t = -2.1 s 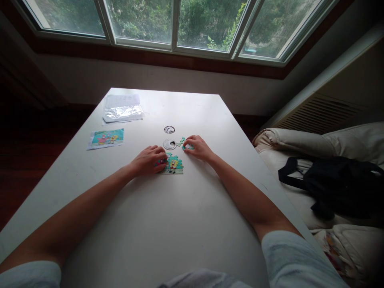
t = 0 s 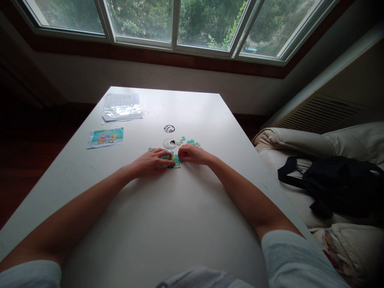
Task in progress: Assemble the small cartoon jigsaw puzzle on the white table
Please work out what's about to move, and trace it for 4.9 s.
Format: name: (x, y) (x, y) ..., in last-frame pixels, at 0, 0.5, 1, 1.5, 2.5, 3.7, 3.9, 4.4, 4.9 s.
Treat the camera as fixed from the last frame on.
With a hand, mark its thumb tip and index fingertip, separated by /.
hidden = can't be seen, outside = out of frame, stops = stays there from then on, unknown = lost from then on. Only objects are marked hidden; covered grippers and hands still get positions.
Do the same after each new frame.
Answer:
partly assembled cartoon jigsaw puzzle: (170, 161) (170, 161) (170, 162) (177, 168) (181, 161) stops
teal jigsaw piece: (179, 157) (183, 150) (197, 141) hidden hidden hidden hidden hidden hidden
left hand: (166, 168)/(176, 165) (166, 168)/(176, 165) (167, 170)/(176, 166) (172, 175)/(180, 172) (168, 172)/(175, 155) (176, 161)/(182, 150) (174, 160)/(178, 155) (174, 162)/(179, 153) (171, 157)/(177, 152)
right hand: (182, 159)/(181, 159) (186, 152)/(184, 153) (199, 139)/(197, 139) (187, 140)/(183, 139) (195, 131)/(193, 134) (197, 139)/(194, 140) (198, 140)/(194, 141) (202, 141)/(198, 141) (202, 145)/(198, 144)

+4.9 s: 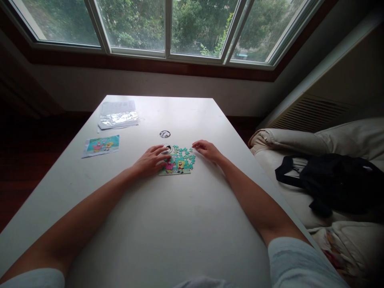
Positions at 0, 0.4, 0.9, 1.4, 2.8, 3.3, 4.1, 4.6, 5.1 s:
right hand: (197, 149)/(192, 149) (196, 157)/(193, 153) (195, 156)/(193, 154) (194, 156)/(194, 153) (195, 151)/(192, 150) stops

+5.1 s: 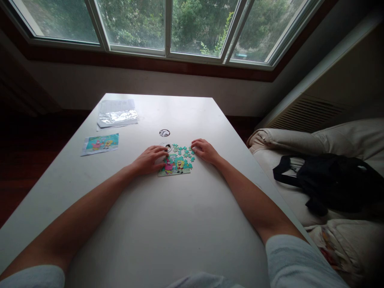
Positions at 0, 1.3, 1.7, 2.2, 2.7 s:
left hand: (166, 164)/(170, 157) (149, 153)/(154, 149) (146, 152)/(153, 153) (143, 160)/(152, 156) (146, 163)/(153, 158)

